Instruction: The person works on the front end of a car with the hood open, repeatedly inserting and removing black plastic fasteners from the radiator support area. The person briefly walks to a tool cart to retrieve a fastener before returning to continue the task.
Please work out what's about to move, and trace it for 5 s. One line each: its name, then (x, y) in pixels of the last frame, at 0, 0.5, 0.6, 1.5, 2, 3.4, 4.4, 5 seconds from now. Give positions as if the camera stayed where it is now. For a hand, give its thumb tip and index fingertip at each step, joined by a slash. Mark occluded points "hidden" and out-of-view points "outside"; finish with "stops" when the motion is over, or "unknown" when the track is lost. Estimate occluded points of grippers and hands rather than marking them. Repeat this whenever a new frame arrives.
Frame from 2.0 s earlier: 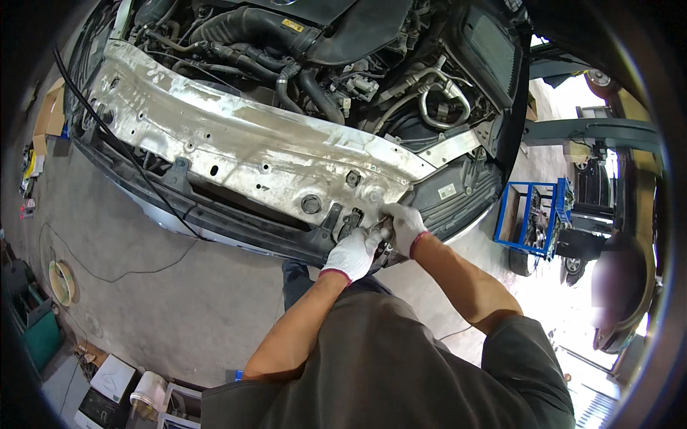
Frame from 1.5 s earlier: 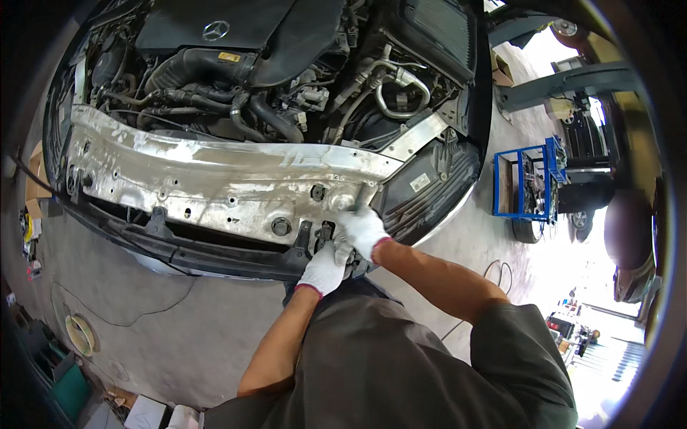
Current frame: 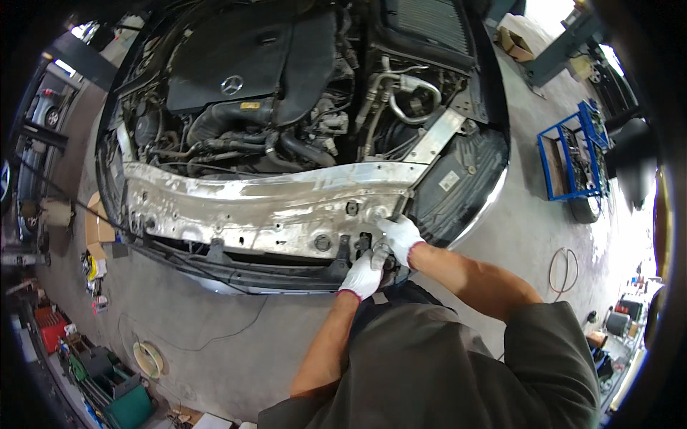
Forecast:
ratchet wrench with black handle: (392, 226) (399, 226) (399, 226) (365, 241) (357, 243) (394, 248) (395, 232) (391, 247)
left hand: (382, 250)/(376, 260) (381, 253)/(376, 254) (383, 252)/(378, 252) (387, 259)/(386, 254) (390, 260)/(389, 254) (374, 250)/(373, 246) stops
right hand: (375, 221)/(383, 222) (371, 222)/(375, 222) (382, 220)/(387, 221) (365, 240)/(368, 234) (360, 249)/(361, 239) (382, 243)/(380, 254) (378, 242)/(388, 253) (380, 235)/(379, 256)

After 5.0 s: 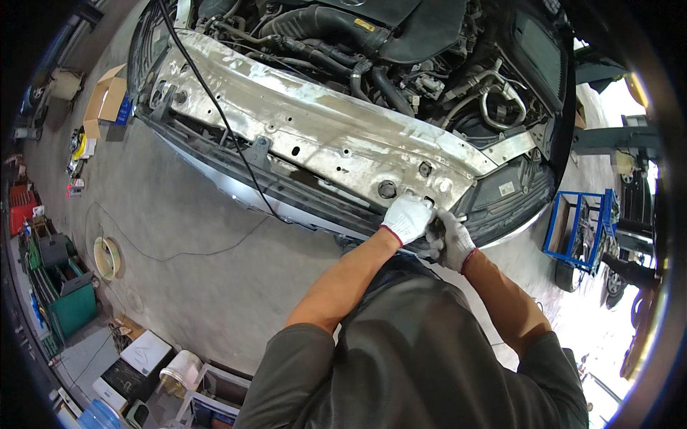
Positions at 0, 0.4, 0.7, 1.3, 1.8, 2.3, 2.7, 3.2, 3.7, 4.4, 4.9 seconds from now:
ratchet wrench with black handle: (448, 222) (446, 201) (447, 205) (453, 216) (456, 212) (453, 217) (455, 220) (452, 223) stops
left hand: (424, 219)/(422, 216) (427, 221)/(423, 216) (427, 222)/(422, 220) (427, 223)/(422, 219) (429, 218)/(426, 215) (429, 217)/(425, 214) (429, 215)/(424, 215) (427, 221)/(426, 215) (433, 222)/(434, 215) (429, 222)/(431, 215) (438, 231)/(427, 214)
right hand: (440, 207)/(433, 226) (435, 211)/(442, 218) (436, 213)/(440, 216) (444, 212)/(440, 213) (449, 208)/(446, 213) (446, 211)/(445, 212) (447, 211)/(444, 215) (453, 222)/(450, 221) (452, 217)/(447, 215) (455, 210)/(448, 213) (449, 205)/(444, 207)

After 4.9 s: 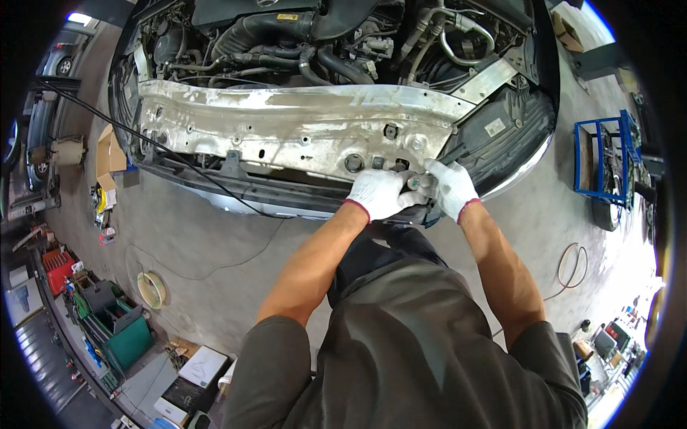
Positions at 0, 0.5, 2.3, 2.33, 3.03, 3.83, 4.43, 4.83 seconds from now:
ratchet wrench with black handle: (433, 177) (450, 173) (441, 168) (433, 170) (436, 172) (464, 185) (460, 233) (458, 226)
right hand: (427, 162)/(424, 165) (459, 166)/(454, 173) (441, 154)/(437, 155) (426, 155)/(428, 155) (428, 156)/(429, 156) (464, 167)/(458, 170) (471, 218)/(462, 221) (467, 207)/(456, 209)

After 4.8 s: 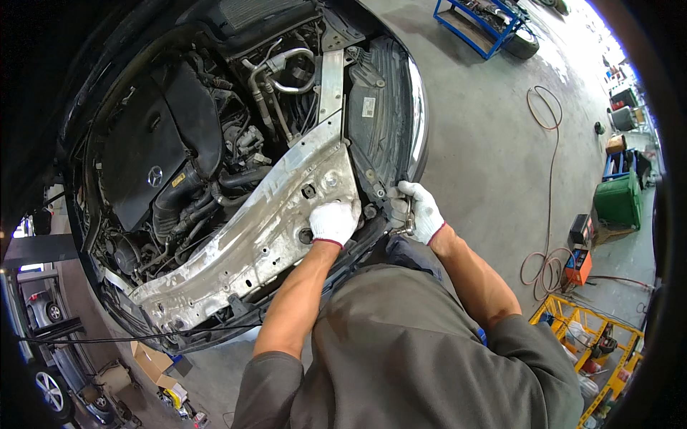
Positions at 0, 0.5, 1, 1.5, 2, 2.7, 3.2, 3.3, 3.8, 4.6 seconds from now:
ratchet wrench with black handle: (409, 205) (402, 204) (398, 203) (370, 189) (359, 185) (361, 187) (364, 187) (364, 187) (366, 184) (370, 175)
left hand: (357, 204)/(346, 208) (355, 203)/(343, 210) (302, 191)/(311, 200) (247, 171)/(245, 178) (275, 173)/(253, 185) (279, 171)/(257, 187) (279, 172)/(260, 185) (267, 176)/(257, 188) (277, 271)/(277, 272) (286, 293)/(288, 294)
right hand: (402, 185)/(395, 196) (393, 184)/(387, 193) (387, 183)/(385, 192) (354, 182)/(360, 193) (345, 181)/(351, 195) (362, 201)/(360, 197) (354, 197)/(357, 202) (356, 199)/(357, 200) (349, 191)/(359, 197) (354, 174)/(362, 183)

